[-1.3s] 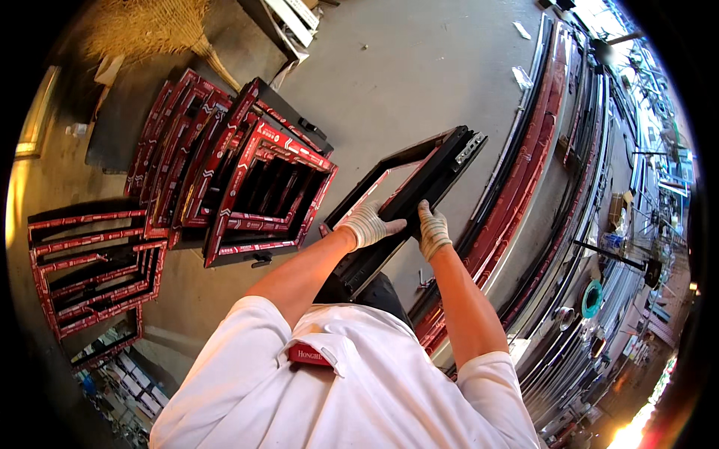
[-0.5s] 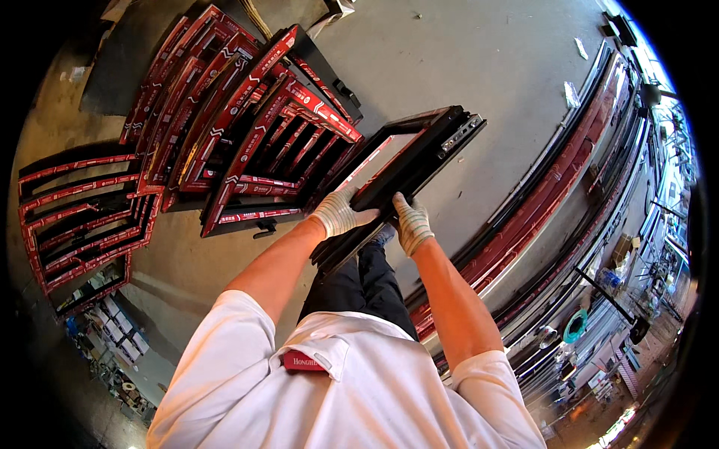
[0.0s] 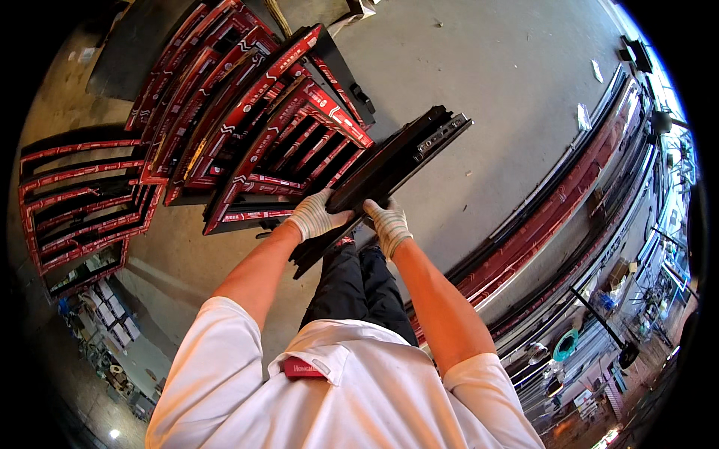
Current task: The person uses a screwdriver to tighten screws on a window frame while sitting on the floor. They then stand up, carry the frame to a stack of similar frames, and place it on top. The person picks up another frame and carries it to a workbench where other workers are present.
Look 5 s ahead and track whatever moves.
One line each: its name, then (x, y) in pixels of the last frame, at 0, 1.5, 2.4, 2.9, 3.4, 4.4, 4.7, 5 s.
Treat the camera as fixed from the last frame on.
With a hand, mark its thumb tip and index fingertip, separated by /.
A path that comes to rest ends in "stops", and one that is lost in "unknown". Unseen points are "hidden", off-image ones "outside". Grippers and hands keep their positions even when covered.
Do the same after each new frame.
black window sash with metal hinge: (382, 183) (361, 158) hidden hidden hidden hidden hidden hidden
left hand: (350, 217)/(342, 200) (350, 180)/(337, 169) (476, 79)/(466, 82) (561, 32)/(557, 37) (560, 30)/(556, 33) (592, 12)/(586, 10) (598, 9)/(596, 10) unknown
right hand: (365, 199)/(369, 193) (473, 233)/(466, 236) (561, 200)/(557, 201) (597, 145)/(593, 145) (631, 97)/(628, 97) (631, 76)/(628, 77) (641, 66)/(639, 66) (641, 63)/(639, 64)

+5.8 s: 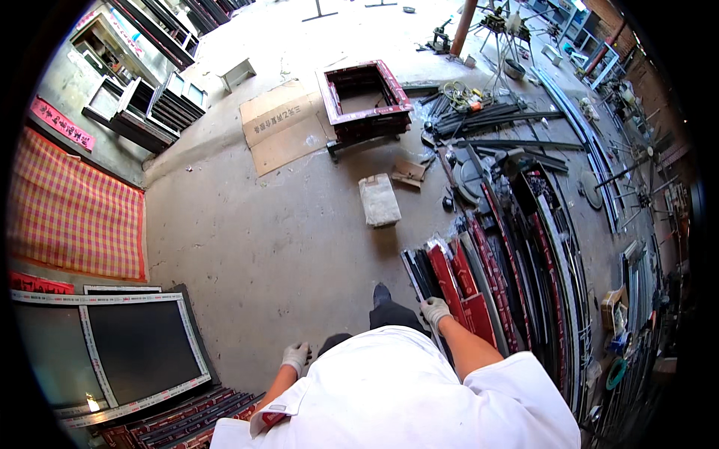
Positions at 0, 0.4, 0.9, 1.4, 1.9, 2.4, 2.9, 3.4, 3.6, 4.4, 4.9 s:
left hand: (304, 341)/(306, 345) (282, 294)/(281, 301) (240, 172)/(242, 176) (290, 143)/(289, 151) (294, 107)/(293, 114) (281, 104)/(281, 110) (303, 99)/(301, 105) (345, 93)/(343, 100) (343, 100)/(339, 106) (364, 124)/(360, 118) (365, 119)/(362, 116)
right hand: (420, 301)/(420, 305) (387, 202)/(389, 211) (363, 194)/(363, 201) (373, 157)/(373, 163) (370, 147)/(367, 152) (362, 133)/(360, 141) (373, 117)/(373, 123) (362, 133)/(367, 141) (352, 139)/(361, 148) (350, 146)/(359, 153) (351, 147)/(358, 154)

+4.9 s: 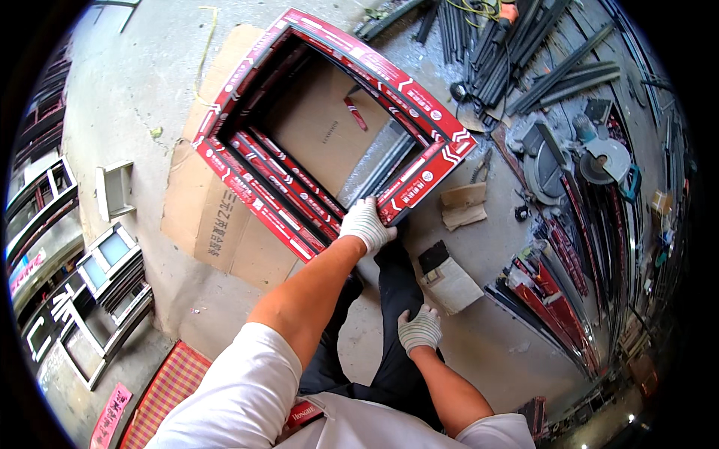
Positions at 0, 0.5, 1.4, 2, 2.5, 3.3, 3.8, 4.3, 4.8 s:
window frame with red protective film: (331, 129) (336, 145) (332, 155) stops
strip of red protective film: (425, 182) (425, 182) (425, 182) (425, 182) (425, 182) (381, 208) (379, 210) (376, 214) (380, 241)
left hand: (394, 231)/(373, 201) (376, 208)/(374, 201) (366, 208)/(368, 203) (358, 255)/(348, 220) (359, 255)/(347, 220) (359, 255)/(347, 221) (358, 255)/(346, 219) (343, 245)/(341, 227) (341, 247)/(339, 237)
right hand: (409, 313)/(425, 312) (397, 270)/(407, 263) (382, 221)/(391, 232) (380, 223)/(383, 232) (377, 223)/(388, 230) (382, 222)/(381, 228) (381, 222)/(376, 223) (379, 222)/(375, 218) (418, 212)/(413, 223)

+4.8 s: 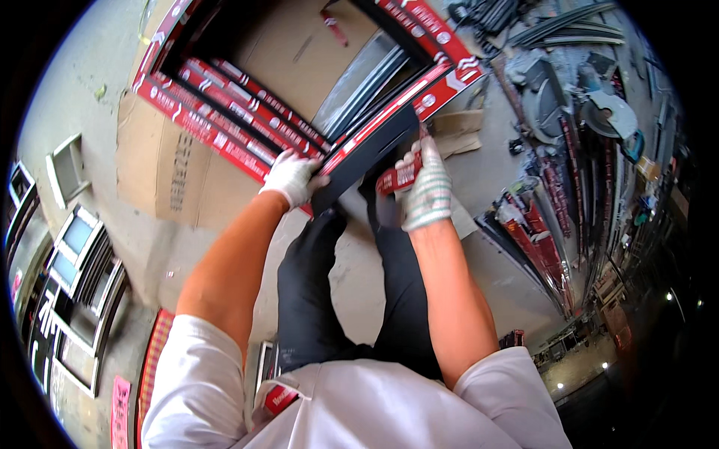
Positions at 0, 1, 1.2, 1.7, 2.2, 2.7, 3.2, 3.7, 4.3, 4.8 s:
window frame with red protective film: (306, 74) (308, 58) (314, 59) (307, 51) (256, 25) (161, 245) (207, 319) (231, 337) (211, 340) (232, 362)
strip of red protective film: (402, 175) (417, 215) (407, 221) (401, 228) (440, 243) (495, 215) (468, 243) (451, 255) (448, 261) (449, 248)
left hand: (324, 180)/(320, 168) (348, 178)/(330, 147) (366, 174)/(341, 133) (373, 176)/(343, 136) (319, 175)/(280, 142) (200, 334)/(196, 289) (236, 363)/(239, 340) (244, 370)/(256, 355) (248, 371)/(263, 358) (265, 391)/(281, 380)
right hand: (428, 135)/(421, 148) (422, 202)/(417, 211) (404, 215)/(403, 223) (399, 224)/(399, 231) (440, 239)/(432, 241) (487, 221)/(480, 218) (480, 233)/(474, 234) (474, 240)/(469, 241) (466, 255)/(468, 240) (464, 234)/(461, 231)

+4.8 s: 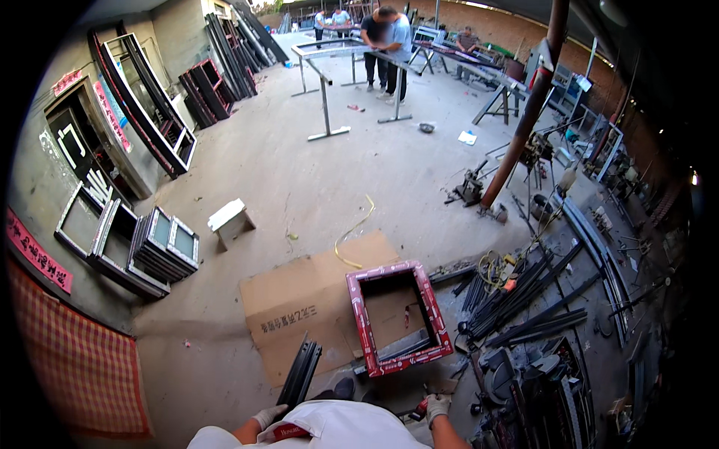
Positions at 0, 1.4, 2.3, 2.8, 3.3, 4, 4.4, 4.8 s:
window frame with red protective film: (299, 376) (246, 303) (280, 185) (292, 138) (300, 123) (286, 104) stops
strip of red protective film: (421, 407) (367, 298) (336, 153) (333, 83) (360, 88) (379, 169) stops
left hand: (288, 407)/(295, 417) (239, 317)/(245, 335) (267, 192)/(264, 206) (284, 143)/(280, 153) (294, 124)/(288, 135) (280, 107)/(276, 115) stops
right hand: (432, 394)/(430, 397) (370, 294)/(374, 300) (337, 147)/(340, 153) (336, 81)/(338, 81) (358, 87)/(363, 87) (291, 99)/(296, 107) (286, 99)/(292, 106) (286, 95)/(290, 101)

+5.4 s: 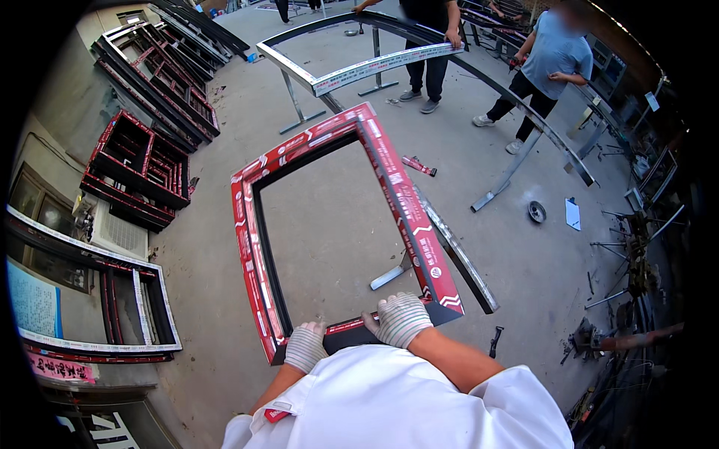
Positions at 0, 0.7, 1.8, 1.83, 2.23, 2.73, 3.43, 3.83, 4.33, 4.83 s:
window frame with red protective film: (335, 233) (384, 216) (389, 212) (389, 212) (385, 213) (387, 213) (388, 203) (386, 197) stops
left hand: (335, 351)/(324, 327) (338, 303)/(337, 287) (346, 314)/(341, 289) (346, 314)/(341, 288) (351, 316)/(345, 297) (365, 317)/(357, 297) (381, 306)/(369, 280) (360, 303)/(355, 278) stops
right hand: (368, 315)/(390, 315) (392, 294)/(403, 304) (442, 253)/(476, 236) (441, 252)/(476, 235) (445, 248)/(476, 231) (450, 237)/(478, 216) (452, 218)/(476, 194) (455, 214)/(478, 190) stops

